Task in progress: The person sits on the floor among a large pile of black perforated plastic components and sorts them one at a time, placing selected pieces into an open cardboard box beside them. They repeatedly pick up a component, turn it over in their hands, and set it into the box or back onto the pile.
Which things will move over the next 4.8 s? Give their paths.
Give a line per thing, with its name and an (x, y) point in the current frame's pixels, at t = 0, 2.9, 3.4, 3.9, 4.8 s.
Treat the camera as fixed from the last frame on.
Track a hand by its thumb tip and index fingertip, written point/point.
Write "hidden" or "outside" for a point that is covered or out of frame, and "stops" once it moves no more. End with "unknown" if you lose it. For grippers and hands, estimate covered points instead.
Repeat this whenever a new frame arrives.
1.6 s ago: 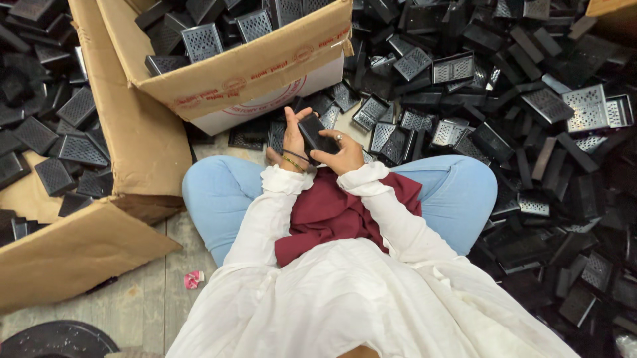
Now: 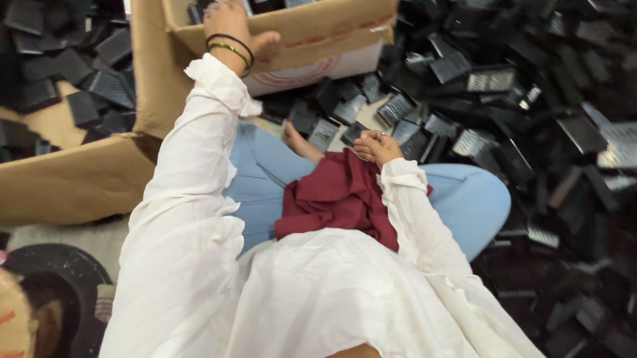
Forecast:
white and brown cardboard box with red print: (289, 40) hidden hidden (194, 9) (344, 41)

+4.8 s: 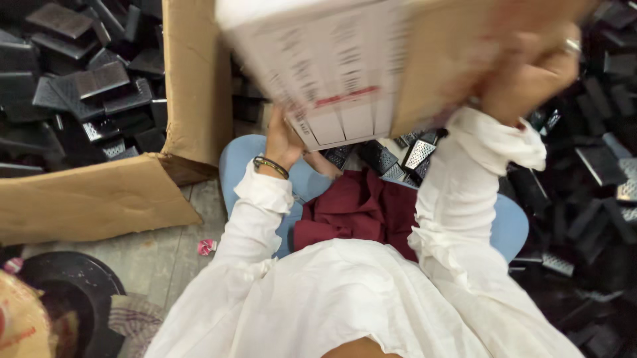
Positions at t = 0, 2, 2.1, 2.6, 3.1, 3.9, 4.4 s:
white and brown cardboard box with red print: (373, 65) (314, 51) stops
right hand: (509, 39)/(520, 32) (505, 251)/(517, 248) (501, 255)/(508, 252) (478, 277)/(491, 274) (437, 313)/(436, 317) (446, 279)/(446, 273) (486, 250)/(488, 251)

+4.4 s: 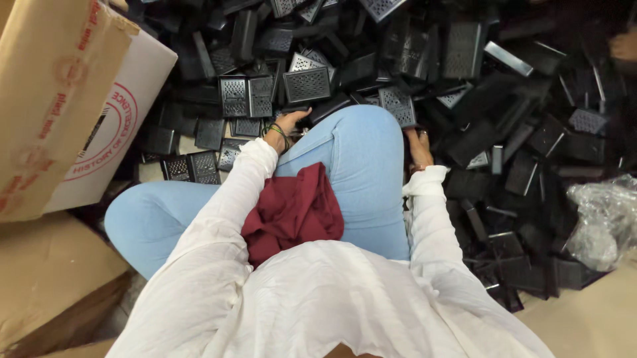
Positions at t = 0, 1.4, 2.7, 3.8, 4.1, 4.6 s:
left hand: (311, 108)/(309, 107) (289, 76)/(308, 76) (295, 179)/(284, 155) (322, 187)/(312, 171) stops
right hand: (406, 126)/(414, 122) (414, 65)/(415, 63) (412, 186)/(415, 188) (412, 159)/(421, 156) (363, 95)/(372, 73) (314, 41)/(332, 13)

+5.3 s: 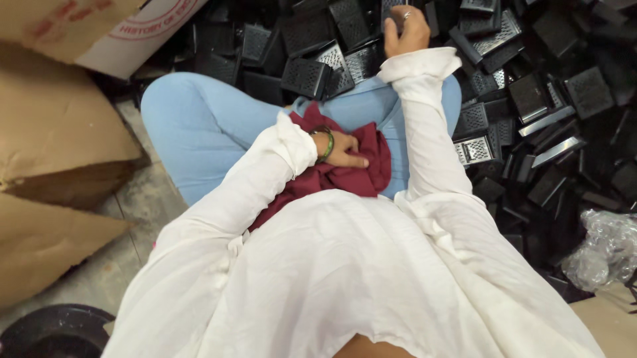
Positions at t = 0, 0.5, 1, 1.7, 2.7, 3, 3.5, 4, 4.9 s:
black perforated plastic tray: hidden hidden (261, 47) (271, 59) (261, 44) (270, 44) (261, 41) hidden hidden
black plastic cover: hidden hidden hidden (320, 2) (277, 43) (276, 41) (263, 43) hidden hidden
left hand: (364, 162)/(351, 151) (310, 77)/(301, 66) (249, 18)/outside (265, 32)/(263, 20) (214, 11)/outside (228, 12)/(272, 4) (261, 27)/outside (193, 6)/(225, 2) (248, 22)/outside
right hand: (384, 13)/(390, 1) (336, 26)/(341, 20) outside (343, 27)/outside (278, 64)/(284, 35) (272, 71)/(278, 38) (286, 55)/(282, 35) outside (330, 17)/outside

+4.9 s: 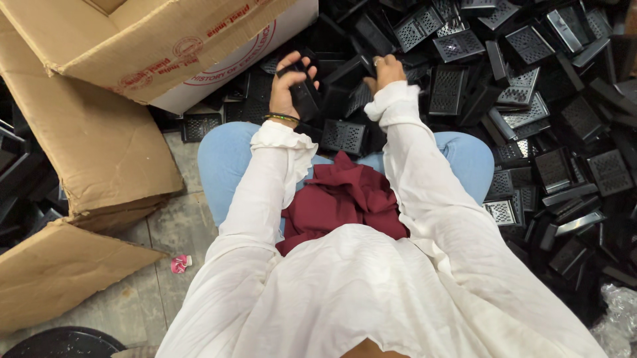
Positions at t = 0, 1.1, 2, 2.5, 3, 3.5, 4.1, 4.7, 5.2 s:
black perforated plastic tray: (303, 92) (312, 90) (335, 60) hidden hidden hidden hidden hidden hidden
black plastic cover: (348, 73) (317, 87) (337, 62) hidden hidden hidden hidden hidden hidden
black perforated plastic tray: hidden hidden hidden hidden (322, 96) (301, 85) (322, 115) (310, 98) (319, 92)
black plastic cover: hidden hidden hidden hidden hidden (389, 64) (389, 85) (329, 91) (325, 94)
left hand: (296, 73)/(292, 53) (283, 63)/(314, 55) (332, 86)/(330, 69) (279, 65)/(274, 61) (313, 74)/(301, 71) (306, 73)/(297, 56) (312, 70)/(329, 87) (278, 64)/(319, 59) (308, 73)/(322, 61)
right hand: (370, 75)/(377, 57) (310, 112)/(319, 85) (350, 80)/(358, 65) (316, 48)/(320, 22) (338, 109)/(347, 95) (378, 67)/(390, 49) (384, 83)/(387, 75) (322, 108)/(333, 81) (318, 113)/(330, 87)

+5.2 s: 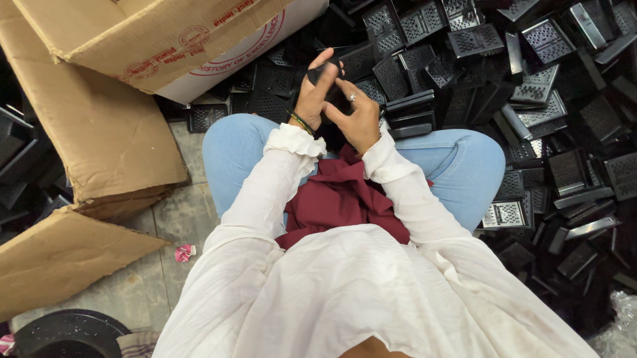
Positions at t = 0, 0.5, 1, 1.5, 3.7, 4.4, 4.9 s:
black plastic cover: (332, 87) (326, 75) hidden hidden hidden hidden hidden
black plastic cover: hidden hidden hidden hidden hidden (398, 100) (395, 85)
left hand: (317, 65)/(331, 52) (295, 52)/(317, 34) (284, 47)/(309, 53) (329, 68)/(325, 60) (267, 51)/(292, 49) (316, 61)/(308, 51) (340, 73)/(329, 63)
right hand: (325, 106)/(338, 80) (342, 83)/(347, 63) unknown

